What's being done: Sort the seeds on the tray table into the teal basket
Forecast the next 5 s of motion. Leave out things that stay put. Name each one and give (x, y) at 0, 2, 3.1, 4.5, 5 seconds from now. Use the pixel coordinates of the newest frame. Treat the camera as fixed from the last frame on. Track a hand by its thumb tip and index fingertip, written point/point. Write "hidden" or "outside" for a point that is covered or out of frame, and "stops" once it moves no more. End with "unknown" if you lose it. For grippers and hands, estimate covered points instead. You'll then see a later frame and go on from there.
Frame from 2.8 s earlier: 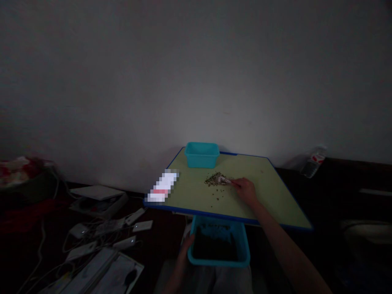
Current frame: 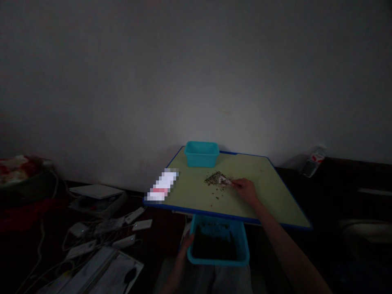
small red and white scraper: (227, 181) (220, 180) (219, 180) (216, 182) (215, 183)
right hand: (233, 184)/(230, 182) (226, 182)/(224, 182) (224, 182)/(221, 181) (222, 184)/(220, 182) (221, 185)/(218, 184)

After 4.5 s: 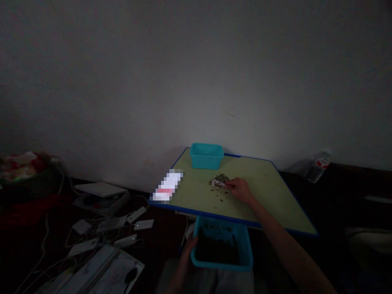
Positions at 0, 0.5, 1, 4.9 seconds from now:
teal basket with dark contents: (222, 244) (222, 244) (221, 243) (216, 236)
small red and white scraper: (220, 184) (219, 186) (241, 185) (228, 203)
left hand: (196, 236)/(203, 228) (196, 236)/(203, 230) (200, 231)/(205, 228) (194, 231)/(194, 226)
right hand: (226, 186)/(224, 185) (225, 187)/(222, 186) (247, 189)/(245, 188) (235, 208)/(230, 204)

